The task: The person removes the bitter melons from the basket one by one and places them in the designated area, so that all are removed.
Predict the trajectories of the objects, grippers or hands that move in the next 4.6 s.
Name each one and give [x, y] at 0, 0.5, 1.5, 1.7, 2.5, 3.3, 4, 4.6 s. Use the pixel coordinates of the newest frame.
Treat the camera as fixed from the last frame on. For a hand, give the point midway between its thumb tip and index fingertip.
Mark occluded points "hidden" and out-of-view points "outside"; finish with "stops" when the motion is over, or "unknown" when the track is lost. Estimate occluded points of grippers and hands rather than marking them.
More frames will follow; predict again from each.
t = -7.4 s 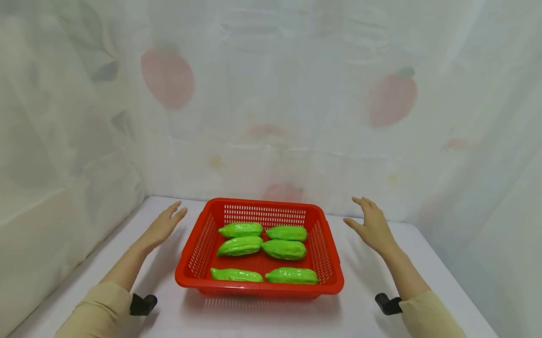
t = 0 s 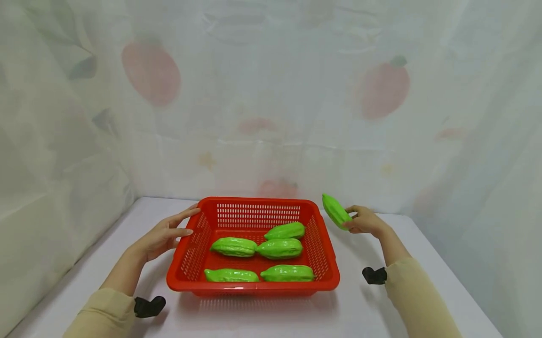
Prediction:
green bitter melon: [336, 211] [346, 222] [352, 228] stops
right hand: [339, 220] [349, 231] [354, 237] [354, 238] [354, 237] [357, 230] [351, 212] [336, 193]

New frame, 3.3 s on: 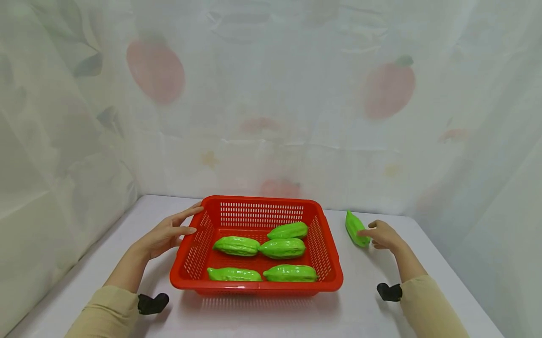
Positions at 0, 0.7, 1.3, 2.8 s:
right hand: [360, 231] [355, 212] [340, 194] [277, 185]

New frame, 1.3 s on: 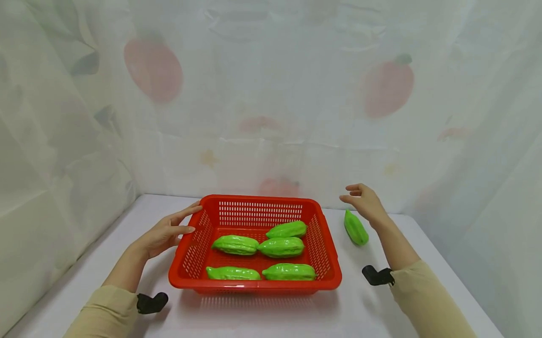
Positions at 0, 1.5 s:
right hand: [339, 193] [276, 184]

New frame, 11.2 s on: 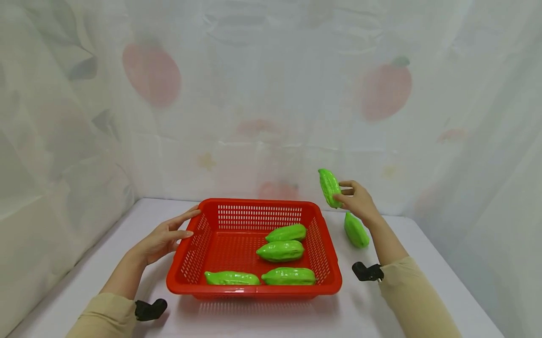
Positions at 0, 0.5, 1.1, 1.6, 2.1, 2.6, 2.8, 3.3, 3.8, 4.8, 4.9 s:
green bitter melon: hidden [350, 198] [368, 211] [375, 221] [377, 228] [376, 231] stops

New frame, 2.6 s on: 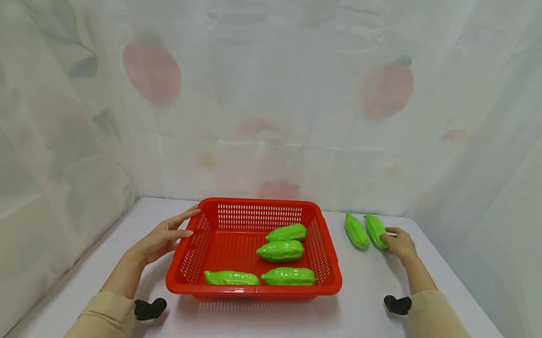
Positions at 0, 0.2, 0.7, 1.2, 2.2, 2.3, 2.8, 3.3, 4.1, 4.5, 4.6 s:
right hand: [381, 233] [381, 233] [380, 233] [381, 233] [392, 224] [390, 222] [376, 209] [352, 200] [309, 204] [286, 216] [281, 219]

